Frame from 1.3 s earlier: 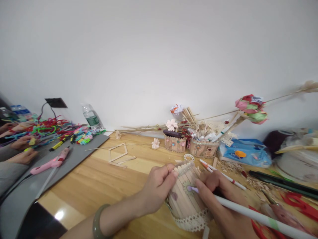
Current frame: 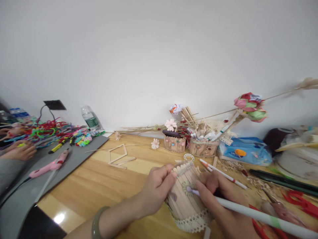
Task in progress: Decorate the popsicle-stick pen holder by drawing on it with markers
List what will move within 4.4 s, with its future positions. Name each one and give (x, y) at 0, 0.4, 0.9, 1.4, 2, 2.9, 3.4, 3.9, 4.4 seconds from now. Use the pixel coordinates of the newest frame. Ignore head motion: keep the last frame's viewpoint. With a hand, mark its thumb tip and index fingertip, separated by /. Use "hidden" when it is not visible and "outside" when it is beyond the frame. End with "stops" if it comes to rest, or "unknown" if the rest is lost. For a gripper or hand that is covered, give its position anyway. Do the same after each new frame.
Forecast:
popsicle-stick pen holder with lace trim: (188, 199) (187, 199) (187, 199) (188, 199) (187, 198) (189, 194) (191, 192) (191, 193) (190, 195)
white marker with purple tip: (251, 214) (250, 214) (247, 214) (248, 213) (250, 212) (253, 197) (258, 197) (260, 205) (256, 210)
left hand: (177, 171)/(171, 186) (176, 171)/(171, 186) (176, 171)/(170, 185) (177, 171)/(171, 186) (177, 172)/(171, 185) (179, 173)/(186, 176) (186, 188)/(188, 185) (179, 172)/(176, 176) (183, 176)/(175, 166)
right hand: (198, 182)/(210, 201) (197, 184)/(209, 204) (194, 184)/(207, 202) (196, 183)/(209, 201) (197, 182)/(212, 201) (206, 173)/(218, 192) (207, 171)/(219, 190) (203, 173)/(215, 191) (201, 176)/(216, 195)

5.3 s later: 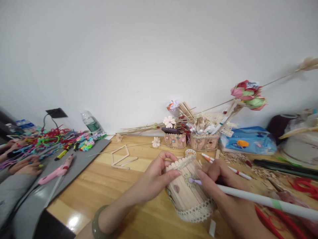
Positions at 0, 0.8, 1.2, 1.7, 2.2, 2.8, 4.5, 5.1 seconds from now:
popsicle-stick pen holder with lace trim: (191, 190) (190, 190) (190, 190) (189, 189) (188, 189) (189, 190) (190, 183) (242, 214)
white marker with purple tip: (254, 197) (252, 197) (251, 197) (248, 198) (247, 196) (249, 197) hidden outside
left hand: (182, 171)/(175, 163) (181, 172)/(174, 164) (182, 171)/(174, 164) (183, 172)/(174, 164) (183, 171)/(174, 163) (182, 171)/(174, 163) (176, 174)/(169, 157) (191, 206)/(181, 170)

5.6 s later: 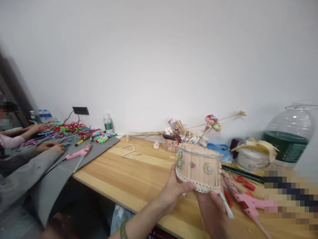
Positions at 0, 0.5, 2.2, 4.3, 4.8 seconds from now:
popsicle-stick pen holder with lace trim: (198, 169) (186, 166) (183, 163) (177, 158) (178, 158)
white marker with purple tip: (225, 201) (216, 195) (235, 184) (201, 179) (219, 168)
left hand: (195, 188)/(186, 162) (195, 186)/(169, 162) (190, 176)/(167, 160) (174, 171)/(179, 168) (172, 171)/(179, 169)
right hand: (210, 186)/(211, 166) (204, 185)/(208, 172) (218, 168)/(215, 169) (206, 169)/(196, 164) unknown

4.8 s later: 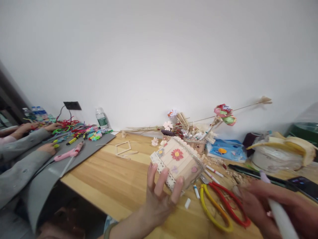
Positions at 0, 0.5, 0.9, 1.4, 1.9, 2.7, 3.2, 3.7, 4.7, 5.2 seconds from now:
popsicle-stick pen holder with lace trim: (178, 165) (179, 167) (182, 168) (185, 194) (183, 176) (184, 168) (198, 158) (196, 154) (200, 159) (200, 158)
white marker with purple tip: (243, 189) (273, 171) (225, 174) (230, 190) (227, 204) (207, 203) (223, 185) (228, 183) (239, 179) (230, 183)
left hand: (171, 180)/(179, 182) (175, 182)/(184, 188) (187, 195)/(196, 198) (190, 176)/(193, 171) (179, 169)/(177, 174) (182, 173)/(179, 182) (194, 156)/(193, 159) (192, 144)/(190, 150) (198, 153)/(197, 158) (208, 169)/(202, 174)

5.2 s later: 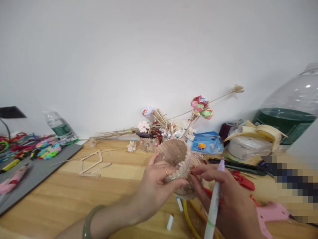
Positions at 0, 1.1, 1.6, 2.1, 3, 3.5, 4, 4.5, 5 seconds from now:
popsicle-stick pen holder with lace trim: (178, 167) (183, 178) (177, 174) (178, 177) (182, 191) (182, 188) (180, 168) (181, 164) (178, 163)
white marker with purple tip: (215, 202) hidden (238, 181) (238, 181) (219, 195) (255, 190) (228, 190) (205, 190) (209, 192)
left hand: (188, 182)/(182, 187) (178, 164)/(176, 169) (173, 157)/(169, 167) (173, 160)/(169, 169) (177, 176)/(163, 181) (171, 174)/(165, 177) (155, 156)/(159, 162) (155, 151)/(164, 166) (159, 154)/(162, 162)

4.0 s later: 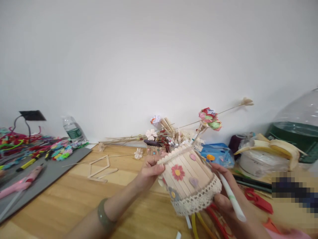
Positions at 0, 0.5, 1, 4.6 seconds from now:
popsicle-stick pen holder with lace trim: (189, 181) (190, 176) (187, 175) (159, 179)
white marker with purple tip: (241, 208) (216, 206) (220, 209) hidden
left hand: (164, 166)/(167, 172) (165, 161)/(173, 177) (168, 164)/(170, 172) outside/(175, 237)

